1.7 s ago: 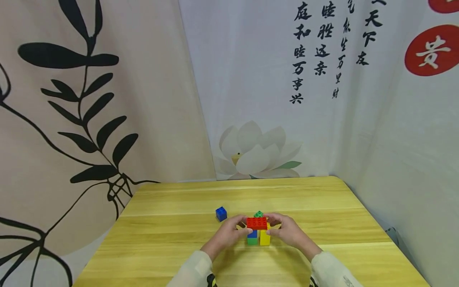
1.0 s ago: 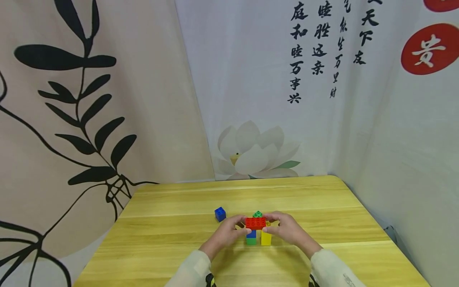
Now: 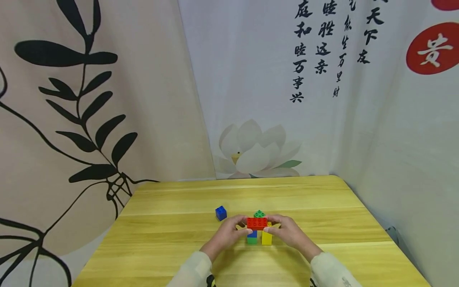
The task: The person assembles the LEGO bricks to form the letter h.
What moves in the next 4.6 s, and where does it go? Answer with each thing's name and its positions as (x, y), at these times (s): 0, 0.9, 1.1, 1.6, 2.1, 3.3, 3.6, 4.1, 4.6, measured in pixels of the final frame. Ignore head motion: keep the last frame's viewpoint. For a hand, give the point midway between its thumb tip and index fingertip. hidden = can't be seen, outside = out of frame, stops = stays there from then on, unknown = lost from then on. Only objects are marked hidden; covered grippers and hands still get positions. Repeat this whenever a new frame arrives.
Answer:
red flat brick: (257, 224) (242, 223) stops
tall yellow brick: (267, 238) (253, 237) stops
blue square brick: (252, 234) (238, 234) stops
green square brick: (252, 241) (238, 241) stops
left hand: (248, 225) (233, 222) (233, 223) (233, 223) (233, 223) (208, 205) (206, 207) (210, 208) (214, 210)
right hand: (258, 223) (244, 222) (244, 223) (244, 223) (247, 222) stops

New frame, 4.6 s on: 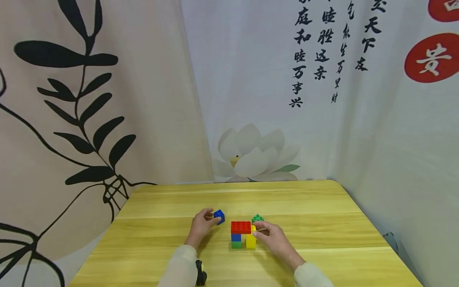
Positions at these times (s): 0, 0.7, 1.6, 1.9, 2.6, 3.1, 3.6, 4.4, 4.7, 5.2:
blue square brick: (219, 217) (219, 217) (215, 214) (215, 214) (219, 214) (221, 211) (226, 212) (234, 217) (236, 219) (237, 221)
left hand: (212, 213) (213, 216) (210, 213) (210, 212) (213, 212) (215, 209) (220, 208) (228, 214) (230, 215) (231, 218)

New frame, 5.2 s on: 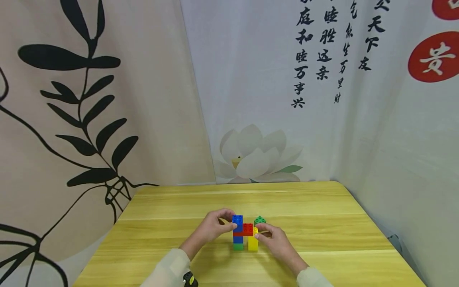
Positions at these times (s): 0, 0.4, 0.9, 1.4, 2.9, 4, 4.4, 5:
green square brick: (260, 221) (260, 221) (260, 221) (260, 221) (259, 223) (263, 222) (267, 214) (261, 205)
right hand: (249, 230) (249, 230) (250, 230) (250, 230) (261, 221) (261, 221) (265, 213) (259, 203)

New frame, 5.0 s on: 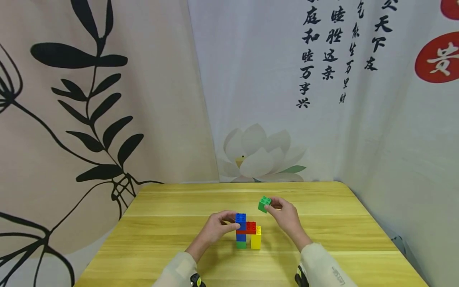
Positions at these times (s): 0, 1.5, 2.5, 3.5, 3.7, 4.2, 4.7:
green square brick: (265, 204) (242, 210) stops
right hand: (262, 202) (239, 207) (237, 210) (238, 210) (241, 209) (253, 216) (255, 229)

